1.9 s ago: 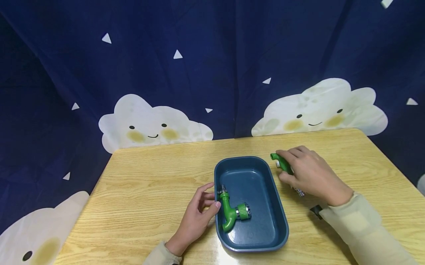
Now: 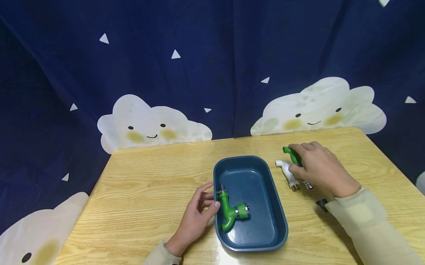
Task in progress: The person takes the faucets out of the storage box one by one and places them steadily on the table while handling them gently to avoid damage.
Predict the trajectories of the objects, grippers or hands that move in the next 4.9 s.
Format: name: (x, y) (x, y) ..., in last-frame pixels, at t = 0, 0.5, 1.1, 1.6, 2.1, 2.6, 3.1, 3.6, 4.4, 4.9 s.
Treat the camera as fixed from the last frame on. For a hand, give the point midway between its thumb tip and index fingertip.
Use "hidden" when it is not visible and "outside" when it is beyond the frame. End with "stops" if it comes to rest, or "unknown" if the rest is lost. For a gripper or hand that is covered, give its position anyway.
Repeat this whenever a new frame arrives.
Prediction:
green faucet: (296, 158) (301, 155) (308, 153) (312, 152) (313, 152) stops
right hand: (293, 155) (298, 153) (304, 149) (308, 150) (310, 151) (310, 151) (311, 150) stops

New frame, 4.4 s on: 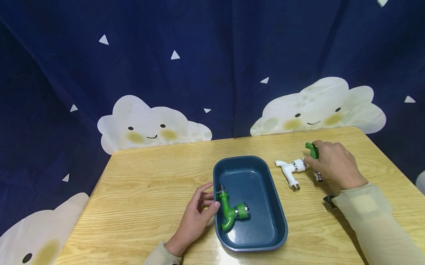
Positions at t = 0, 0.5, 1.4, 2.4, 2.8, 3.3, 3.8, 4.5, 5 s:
right hand: (312, 151) (313, 152) (314, 153) (314, 156) (315, 158) (314, 160) (314, 164) (313, 161) (313, 161)

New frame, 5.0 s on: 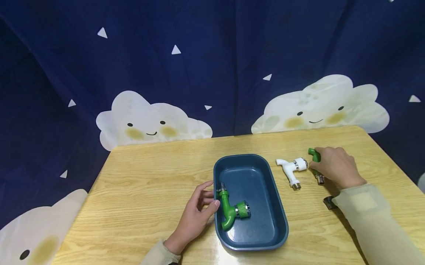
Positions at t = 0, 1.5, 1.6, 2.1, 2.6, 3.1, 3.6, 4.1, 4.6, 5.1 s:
right hand: (314, 160) (317, 152) (316, 152) (315, 146) (311, 146) (307, 146) (302, 148) (297, 150) (293, 152) (287, 155)

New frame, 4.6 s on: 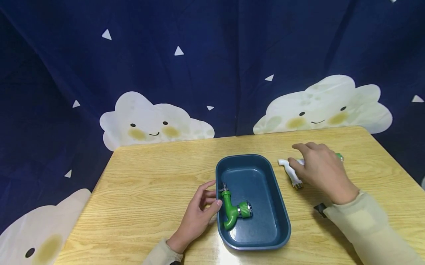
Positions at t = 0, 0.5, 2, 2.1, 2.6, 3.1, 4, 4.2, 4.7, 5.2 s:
right hand: (295, 152) (289, 155) (277, 161) (277, 161) (274, 162) (273, 165) (268, 170) (267, 171) (264, 174) (261, 177)

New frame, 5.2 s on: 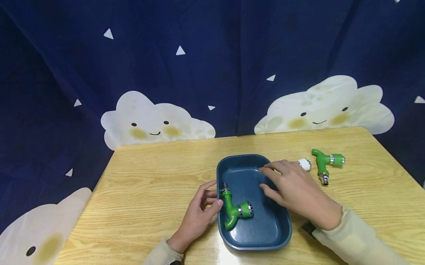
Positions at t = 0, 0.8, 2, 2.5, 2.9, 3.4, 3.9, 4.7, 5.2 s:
right hand: (262, 177) (256, 184) (249, 193) (246, 201) (243, 205) (241, 208) (239, 210) (234, 217) (234, 218)

